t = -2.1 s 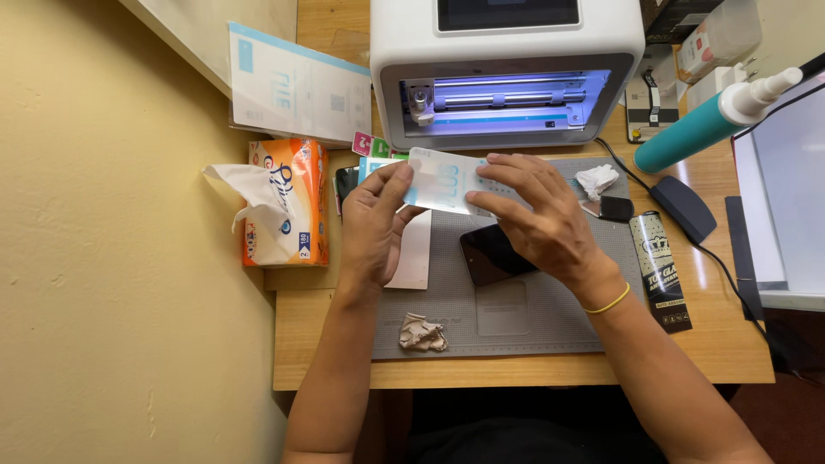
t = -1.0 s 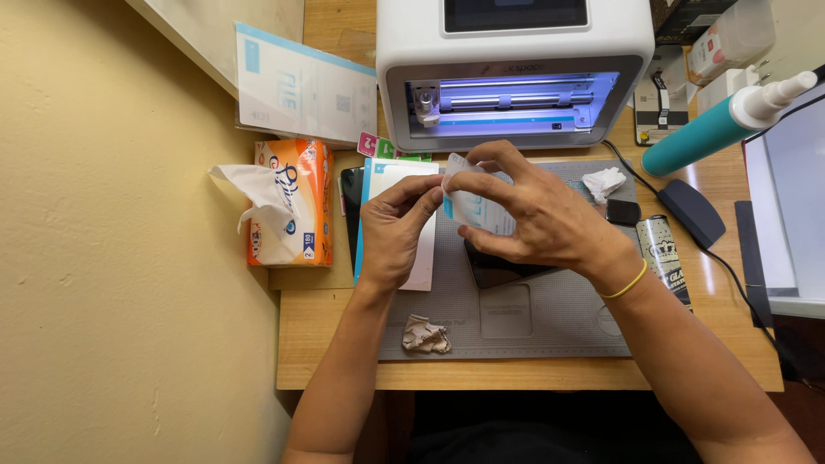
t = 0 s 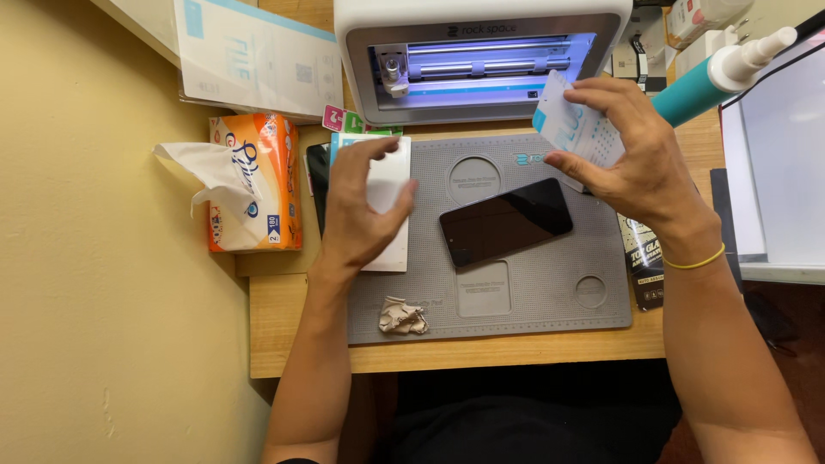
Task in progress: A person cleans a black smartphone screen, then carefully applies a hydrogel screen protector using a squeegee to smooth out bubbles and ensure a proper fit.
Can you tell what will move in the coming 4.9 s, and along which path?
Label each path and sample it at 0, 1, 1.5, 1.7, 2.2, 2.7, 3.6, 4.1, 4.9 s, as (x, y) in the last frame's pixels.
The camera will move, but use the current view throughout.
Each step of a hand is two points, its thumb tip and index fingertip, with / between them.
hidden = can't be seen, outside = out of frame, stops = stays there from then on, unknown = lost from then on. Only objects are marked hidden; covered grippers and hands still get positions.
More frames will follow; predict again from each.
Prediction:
clear screen protector film with blue print: (580, 129) (519, 214) (493, 221) stops
black smartphone: (505, 223) (502, 220) (488, 220) (489, 219) (490, 217) (490, 218) (493, 220) stops
left hand: (413, 181)/(398, 144) (459, 271)/(434, 156) (453, 260)/(439, 159) (451, 258)/(439, 159) (452, 258)/(438, 159) (451, 260)/(438, 159) (438, 261)/(429, 158) (437, 261)/(432, 166) (439, 248)/(438, 192)
right hand: (548, 158)/(570, 93) (490, 248)/(488, 191) (471, 254)/(463, 196) (482, 251)/(474, 193) (511, 250)/(501, 187) stops

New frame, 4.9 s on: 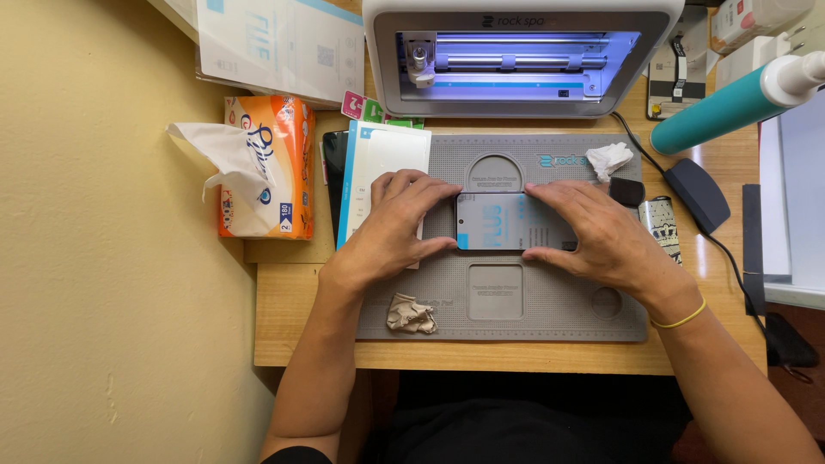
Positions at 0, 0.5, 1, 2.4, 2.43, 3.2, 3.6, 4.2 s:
left hand: (455, 246)/(459, 189) (444, 210)/(453, 193) (447, 209)/(454, 193) (456, 218)/(458, 197) (457, 219)/(458, 197) (460, 226)/(462, 202) (495, 236)/(493, 215) (493, 236)/(492, 215)
right hand: (528, 253)/(527, 185) (527, 252)/(526, 186) (527, 252)/(527, 186) (529, 254)/(527, 186) (529, 255)/(526, 186) (527, 256)/(526, 185) (525, 258)/(526, 188) (565, 252)/(567, 186)

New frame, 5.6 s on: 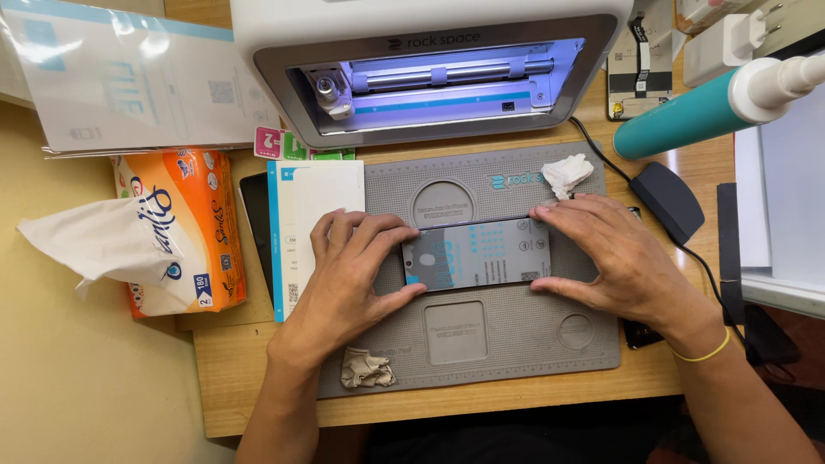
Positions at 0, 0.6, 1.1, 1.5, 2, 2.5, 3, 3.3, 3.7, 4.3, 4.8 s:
clear screen protector film with blue print: (477, 254) (476, 255) (480, 256) (493, 256) (482, 257) (484, 256) (482, 254) (481, 254) (478, 242) (474, 235) (489, 227)
black smartphone: (477, 255) (477, 254) (479, 253) (490, 251) (477, 253) (479, 251) (478, 248) (477, 248) (474, 236) (471, 229) (489, 220)
left hand: (425, 289)/(414, 231) (420, 292)/(417, 238) (461, 266)/(452, 242) (498, 271)/(490, 235) (464, 299)/(450, 221) (462, 297)/(444, 222) (460, 297)/(440, 222) (461, 298)/(440, 223) (461, 293)/(433, 215) (462, 292)/(430, 208) (406, 255)/(415, 188)
right hand: (533, 288)/(539, 213) (532, 286)/(540, 213) (532, 287)/(538, 213) (534, 290)/(540, 213) (533, 289)/(542, 213) (537, 284)/(572, 212) (538, 283)/(573, 209) (539, 286)/(576, 202) (542, 287)/(582, 178) (520, 258)/(542, 189) (552, 227)/(555, 186)

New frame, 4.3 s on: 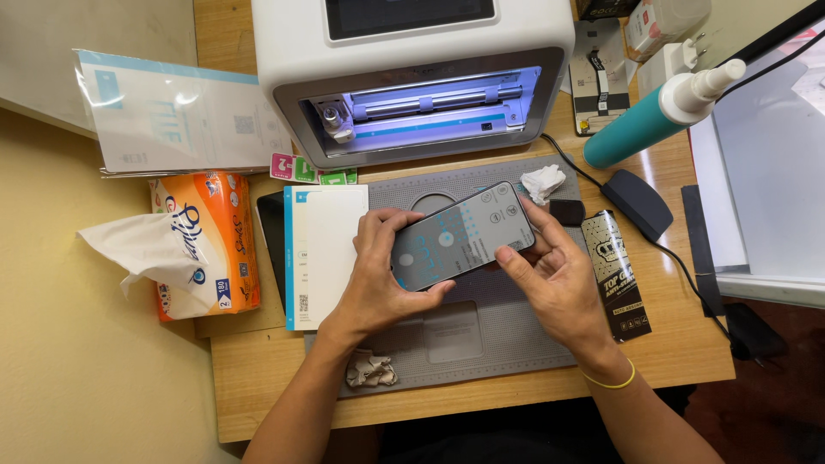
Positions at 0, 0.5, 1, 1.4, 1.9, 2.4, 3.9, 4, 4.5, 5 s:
clear screen protector film with blue print: (462, 237) (474, 230) (473, 229) (475, 230) (465, 254) stops
black smartphone: (462, 237) (474, 230) (473, 229) (475, 230) (465, 254) stops
left hand: (454, 289)/(421, 215) (400, 253)/(407, 197) (396, 252)/(406, 199) (395, 251)/(410, 202) (462, 291)/(441, 223) (459, 293)/(446, 229) stops
right hand: (502, 254)/(518, 195) (530, 227)/(531, 194) (530, 229)/(534, 195) (529, 232)/(536, 196) (512, 257)/(521, 216) (512, 241)/(510, 220) (519, 223)/(509, 218) (520, 224)/(509, 218) (520, 222)/(508, 219) (525, 211)/(509, 216)

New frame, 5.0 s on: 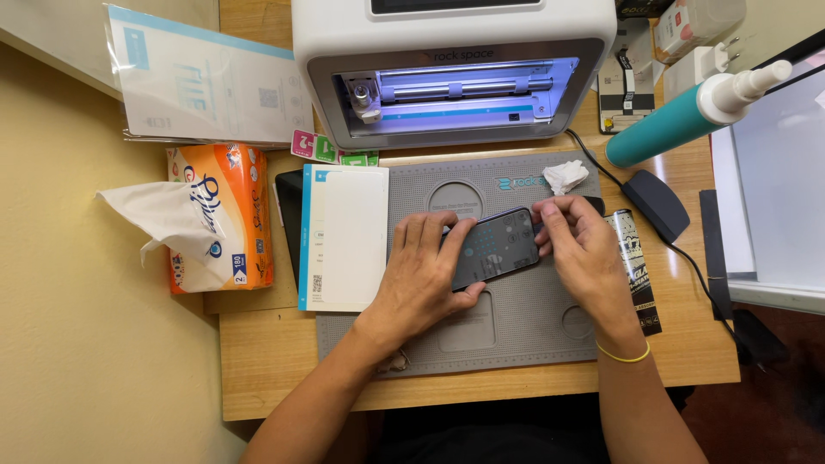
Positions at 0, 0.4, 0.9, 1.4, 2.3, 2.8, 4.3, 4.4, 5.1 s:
clear screen protector film with blue print: (483, 250) (496, 241) (493, 262) (486, 259) (488, 259) (488, 260) (490, 268) (491, 268) (491, 253)
black smartphone: (483, 250) (495, 241) (493, 262) (486, 259) (488, 259) (488, 260) (490, 269) (491, 269) (488, 255)
left hand: (476, 284)/(471, 219) (489, 283)/(467, 199) (432, 218)/(442, 192) (436, 223)/(441, 200) (436, 226)/(437, 202) (441, 225)/(439, 205) (489, 220)/(526, 201) (492, 225)/(525, 196) (459, 296)/(460, 218)
right hand: (549, 204)/(532, 209) (528, 197)/(521, 197) (496, 220)/(488, 207) (486, 223)/(480, 204) (485, 222)/(478, 203) (488, 225)/(483, 206) (527, 221)/(528, 208) (526, 219)/(528, 209) (540, 228)/(545, 219)

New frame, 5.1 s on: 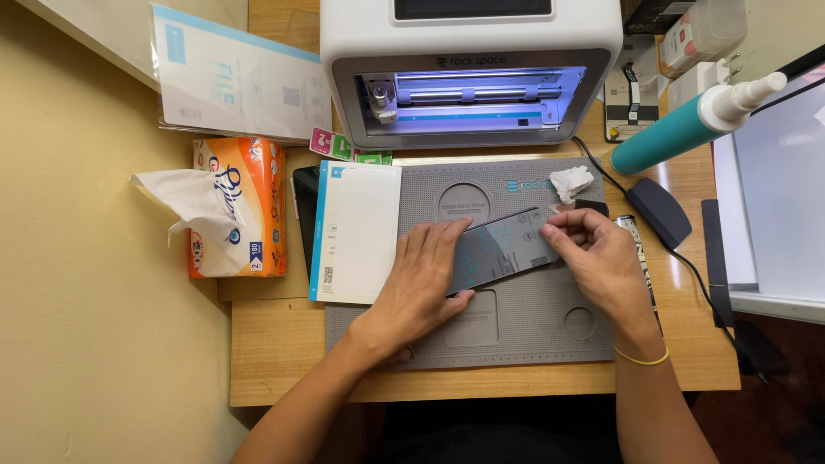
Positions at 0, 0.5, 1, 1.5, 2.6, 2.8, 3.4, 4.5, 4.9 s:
left hand: (464, 292)/(468, 215) (450, 301)/(426, 242) (432, 283)/(421, 262) (426, 291)/(426, 280) stops
right hand: (545, 230)/(550, 221) (543, 229)/(548, 220) (546, 233)/(550, 222) (548, 244)/(551, 238) (554, 244)/(554, 243) stops

